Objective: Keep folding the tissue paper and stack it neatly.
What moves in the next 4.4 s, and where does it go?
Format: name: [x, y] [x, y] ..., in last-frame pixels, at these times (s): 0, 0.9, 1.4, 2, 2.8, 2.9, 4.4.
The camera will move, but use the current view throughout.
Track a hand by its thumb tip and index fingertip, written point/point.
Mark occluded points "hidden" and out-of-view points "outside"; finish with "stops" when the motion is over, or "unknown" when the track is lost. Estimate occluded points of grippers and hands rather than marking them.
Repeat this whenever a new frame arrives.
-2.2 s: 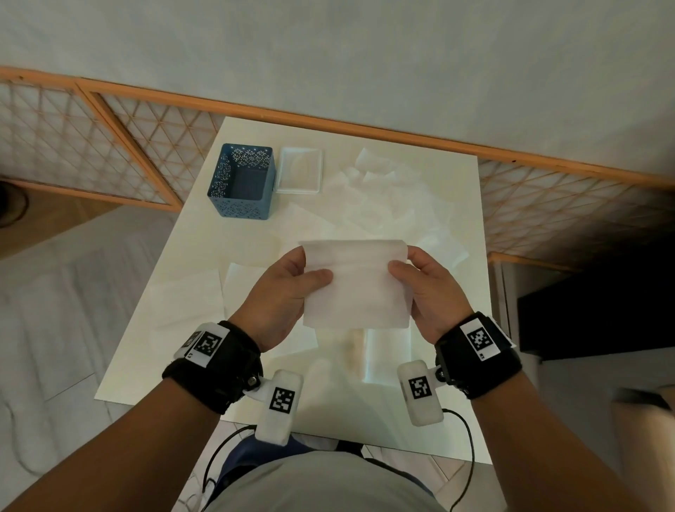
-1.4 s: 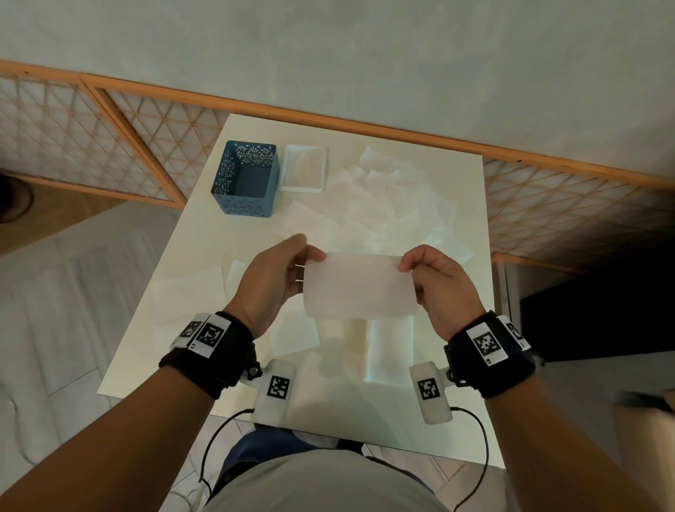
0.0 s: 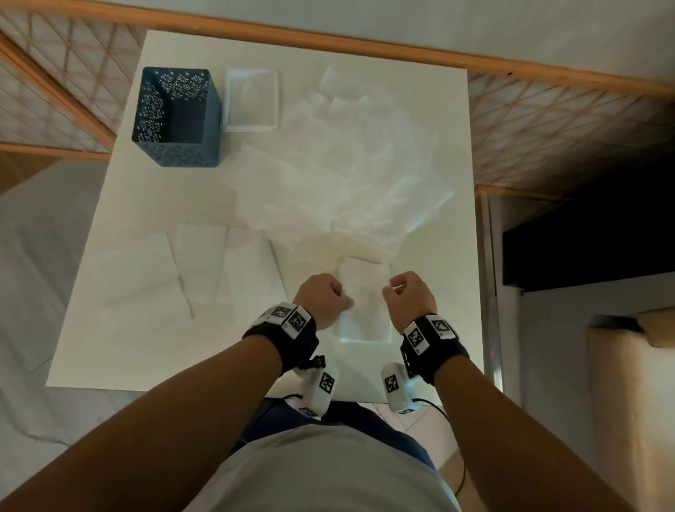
white tissue sheet: [365, 299] [367, 302] [333, 357] stops
white tissue sheet: [254, 271] [254, 271] [254, 271] [252, 284] [271, 262] [280, 268] [309, 252]
white tissue sheet: [202, 263] [202, 263] [200, 252] [223, 253] [244, 254] [250, 247] [285, 251]
left hand: [350, 302]/[339, 302] [349, 304]/[336, 300] [258, 277]/[214, 273] [256, 280]/[243, 284] [257, 258]/[263, 263] [255, 257]/[265, 261] [297, 281]/[303, 250]
right hand: [389, 285]/[393, 282] [384, 295]/[390, 289] [375, 307]/[378, 304] [345, 319]/[348, 316] [324, 249]/[307, 249] [322, 251]/[310, 244] [384, 239]/[361, 216]

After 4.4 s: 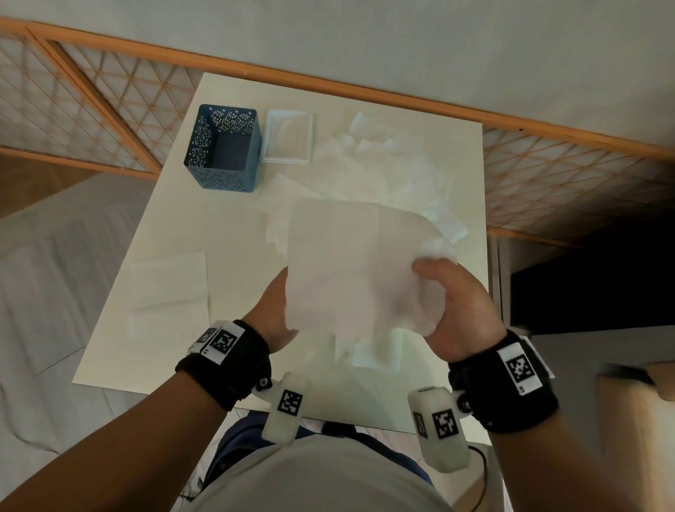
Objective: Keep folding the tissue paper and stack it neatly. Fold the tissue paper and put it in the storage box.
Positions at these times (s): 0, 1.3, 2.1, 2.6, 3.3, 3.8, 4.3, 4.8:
white tissue sheet: [364, 269] [332, 278] [373, 308] [376, 316] [360, 334] [383, 325] [378, 329] [378, 328]
white tissue sheet: [332, 269] [313, 291] [300, 250] [327, 255] [358, 266] [320, 283] [309, 281] [320, 278]
left hand: [328, 298]/[333, 272] [328, 261]/[335, 271] [346, 297]/[329, 265] [351, 298]/[343, 282] [355, 304]/[356, 303] [323, 289]/[326, 291] [316, 293]/[320, 295] [326, 293]/[331, 294]
right hand: [411, 267]/[390, 245] [380, 284]/[381, 253] [404, 267]/[400, 256] [396, 273]/[391, 264] [372, 303]/[374, 300] [403, 325]/[404, 322] [394, 332]/[396, 330] [396, 325]/[401, 326]

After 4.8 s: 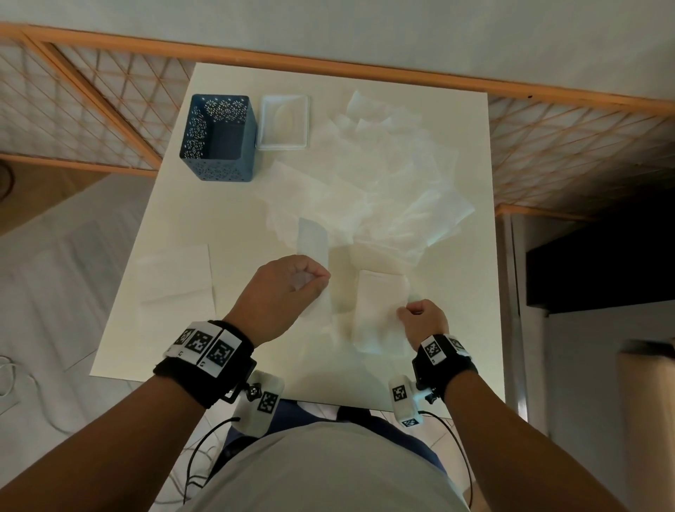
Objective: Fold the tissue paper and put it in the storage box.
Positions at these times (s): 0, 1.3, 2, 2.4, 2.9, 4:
white tissue sheet: [381, 311] [367, 350] [367, 350] [367, 350] [367, 350] hidden
white tissue sheet: [313, 262] [339, 271] [374, 266] [372, 282] [367, 285] [382, 309]
left hand: [323, 278]/[328, 279] [308, 229]/[309, 248] [351, 265]/[347, 225] [360, 269]/[364, 271] [352, 264]/[352, 268] [366, 306]/[348, 294]
right hand: [402, 308]/[406, 309] [402, 237]/[369, 237] [392, 243]/[382, 239] [377, 265]/[379, 269] [391, 270]/[385, 279] [396, 309]/[412, 306]

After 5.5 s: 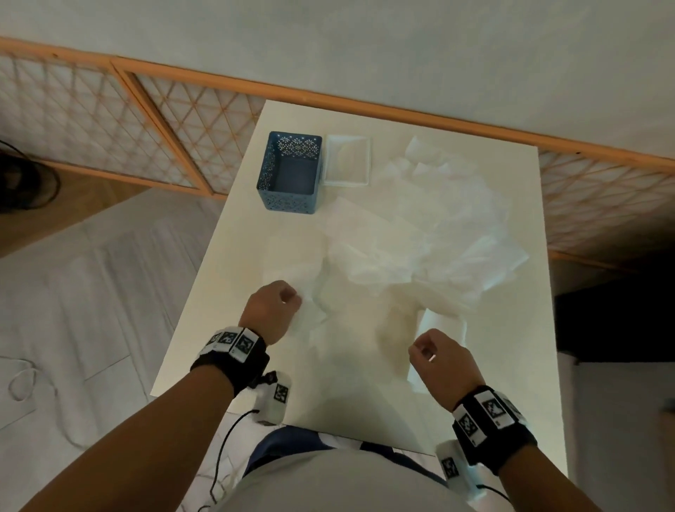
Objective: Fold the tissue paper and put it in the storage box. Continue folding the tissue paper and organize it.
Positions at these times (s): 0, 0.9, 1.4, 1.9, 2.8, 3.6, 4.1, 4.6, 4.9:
white tissue sheet: [295, 277] [490, 249] [496, 262] [486, 264] [523, 236] [478, 275] [475, 287] [452, 330] [442, 349]
left hand: [298, 296]/[296, 301] [478, 222]/[490, 222] [427, 229]/[427, 224] [450, 236]/[453, 241] [437, 203]/[410, 129] [462, 218]/[479, 197] [457, 244]/[463, 237] [430, 325]/[421, 326] [426, 339]/[418, 342]
right hand: [411, 347]/[415, 351] [534, 228]/[503, 247] [557, 228]/[558, 239] [486, 287]/[491, 248] [549, 243]/[545, 232] [490, 274]/[497, 233] [484, 268]/[475, 274] [468, 325]/[465, 327] [460, 349]/[458, 355]

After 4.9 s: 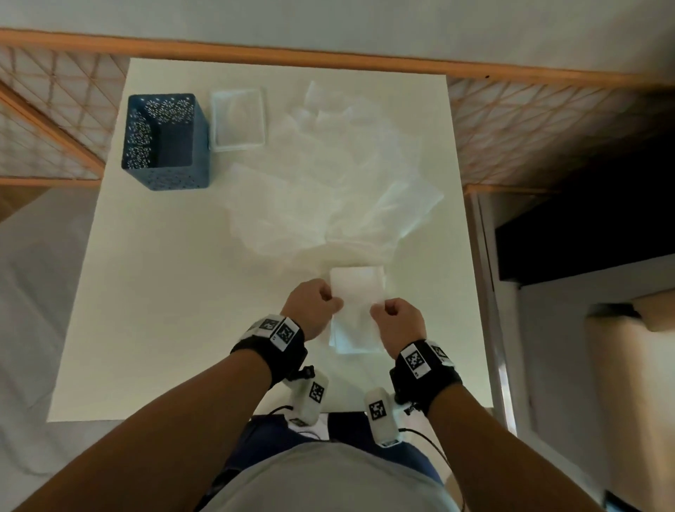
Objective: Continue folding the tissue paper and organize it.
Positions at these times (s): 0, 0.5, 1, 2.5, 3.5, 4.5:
white tissue sheet: hidden hidden hidden [349, 150] [346, 205] [324, 235]
left hand: [340, 301]/[331, 306] [341, 306]/[330, 308] [310, 315]/[296, 323] [290, 299]/[288, 300] [315, 192]/[321, 196] [322, 183]/[303, 167]
right hand: [376, 304]/[376, 310] [375, 309]/[385, 313] [374, 224]/[378, 224] [330, 179]/[337, 169] [379, 191]/[386, 169] [343, 223]/[337, 187]

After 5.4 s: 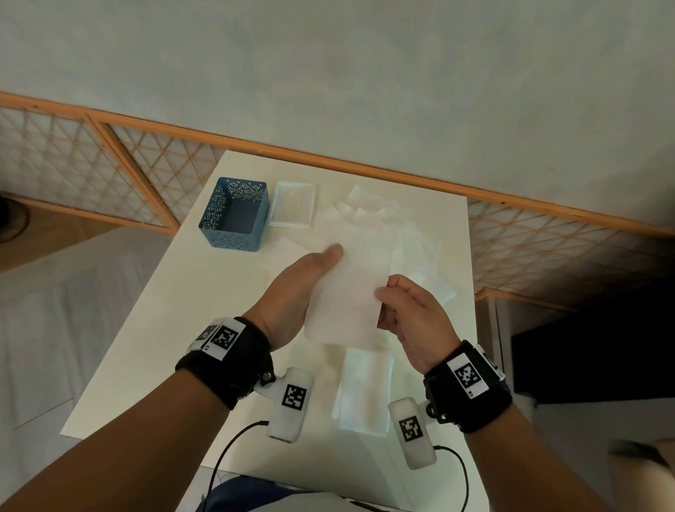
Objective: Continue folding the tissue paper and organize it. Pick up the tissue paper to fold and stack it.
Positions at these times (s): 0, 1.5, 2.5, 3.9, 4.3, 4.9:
white tissue sheet: [348, 290] [367, 383] stops
white tissue sheet: [283, 253] [283, 253] [293, 259] [328, 282] [337, 322] [355, 313]
left hand: [335, 248]/[353, 261] [344, 369]/[343, 372] [301, 284]/[301, 288] [312, 263]/[307, 267] [310, 267]/[305, 271] [327, 317]/[337, 312]
right hand: [377, 295]/[377, 303] [387, 365]/[392, 373] [368, 355]/[375, 365] [362, 296]/[389, 253] [373, 290]/[344, 280] [392, 302]/[386, 304]

